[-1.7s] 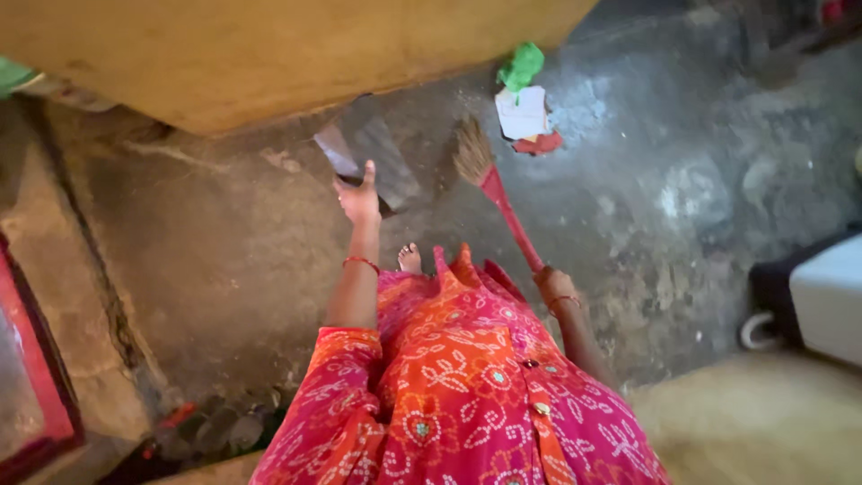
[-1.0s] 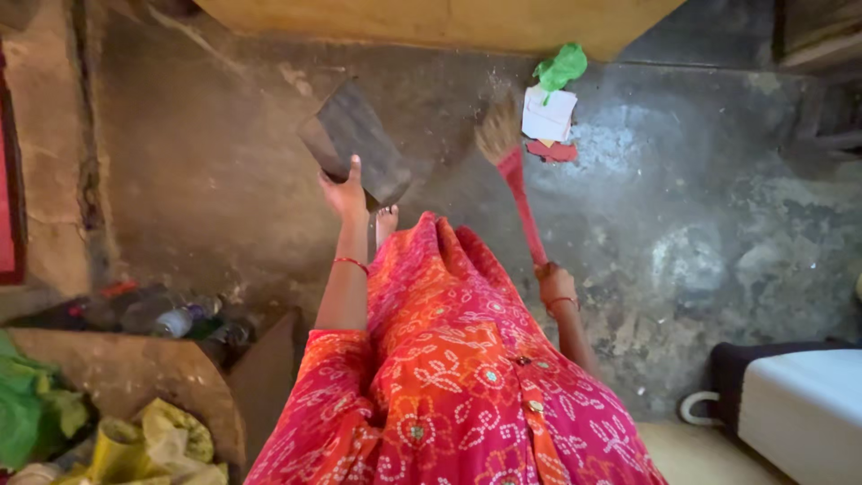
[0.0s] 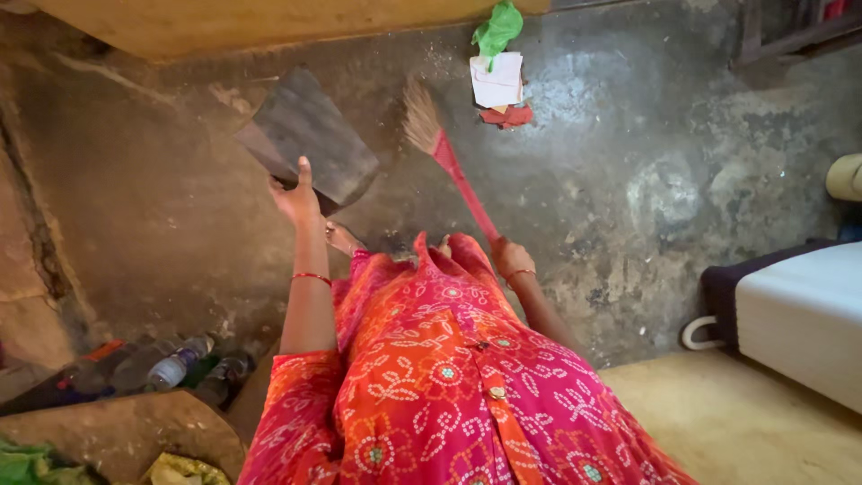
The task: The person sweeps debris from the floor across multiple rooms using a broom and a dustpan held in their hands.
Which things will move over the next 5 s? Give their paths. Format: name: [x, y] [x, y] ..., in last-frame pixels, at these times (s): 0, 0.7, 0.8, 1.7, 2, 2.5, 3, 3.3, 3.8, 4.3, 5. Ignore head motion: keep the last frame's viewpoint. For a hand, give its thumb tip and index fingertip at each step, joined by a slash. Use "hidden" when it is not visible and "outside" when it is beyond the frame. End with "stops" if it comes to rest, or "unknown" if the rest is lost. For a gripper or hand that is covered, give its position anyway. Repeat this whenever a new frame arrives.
grass broom with red handle: [451, 166] [558, 165] [549, 167] [592, 222] [551, 214] [556, 224] [619, 236] [618, 190] [575, 167] [534, 155] [572, 126]
dark metal dustpan: [308, 140] [312, 139] [315, 139] [367, 126] [372, 127] [378, 144] [388, 152] [391, 154] [402, 144] [375, 153] [331, 162]
crumpled green plastic bag: [498, 28] [498, 28] [498, 28] [498, 28] [498, 28] [498, 28] [498, 28] [498, 28] [498, 28] [498, 28] [610, 81]
large white paper sheet: [497, 79] [612, 25] [622, 31] stops
crumpled red scrap: [506, 117] [530, 113] [527, 104] [632, 169] [580, 42] stops
small white paper scrap: hidden [508, 68] [508, 68] [508, 68] [508, 68] [508, 68] [508, 68] [508, 68] [508, 68] [508, 68] [536, 110]
tan cardboard scrap: [500, 109] [576, 122] [594, 130] [594, 130] [594, 130] [594, 130] [594, 130] [645, 126] [595, 60] stops
left hand: [304, 160]/[274, 167] [307, 157]/[275, 166] [310, 155]/[278, 163] [357, 142]/[323, 143] [358, 147]/[327, 149] [364, 161]/[334, 162] [374, 169]/[344, 169] [375, 172]/[345, 171] [387, 160]/[354, 161] [363, 175]/[335, 172] [322, 187]/[297, 189]
right hand: [494, 244]/[499, 246] [551, 241]/[561, 245] [549, 247]/[559, 251] [571, 284]/[578, 289] [545, 279]/[548, 284] [548, 283]/[546, 290] [581, 265]/[572, 280] [578, 240]/[582, 253] [550, 253]/[558, 256] [520, 240]/[527, 243] [550, 186]/[548, 198]

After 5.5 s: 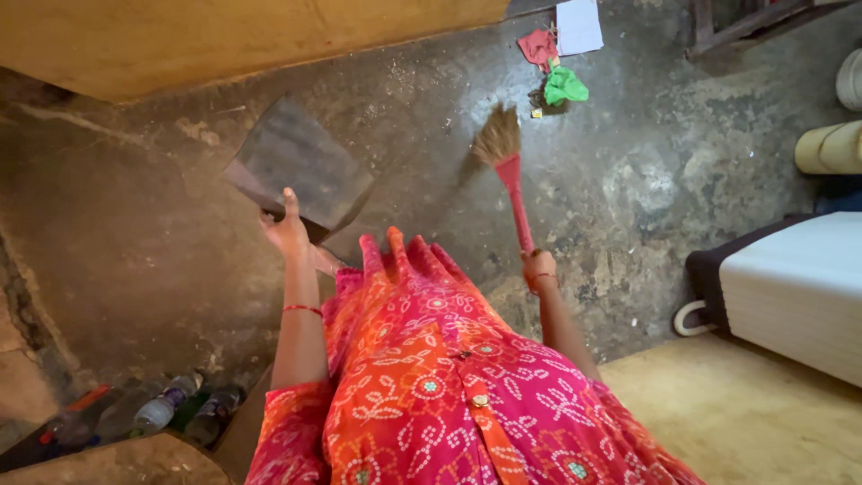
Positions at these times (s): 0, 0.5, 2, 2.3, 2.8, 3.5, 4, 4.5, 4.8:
grass broom with red handle: [510, 182] [509, 185] [402, 165] [451, 136] [289, 156] [413, 105] [344, 125] [505, 109] [471, 182]
dark metal dustpan: [299, 168] [312, 160] [224, 187] [215, 194] [211, 179] [203, 175] [246, 111] [332, 94] [388, 120]
small white paper scrap: [527, 137] [547, 155] stops
left hand: [290, 190]/[267, 193] [301, 180]/[281, 185] [219, 209]/[202, 222] [210, 217]/[191, 230] [191, 209]/[177, 218] [198, 201]/[182, 205] [254, 136]/[209, 143] [323, 133]/[295, 118] [371, 147]/[356, 139]
right hand: [519, 247]/[528, 253] [532, 276]/[541, 275] [461, 224]/[466, 229] [472, 216]/[485, 224] [359, 207]/[374, 201] [419, 185]/[430, 194] [398, 173]/[409, 175] [508, 179]/[516, 185] [519, 237]/[523, 242]

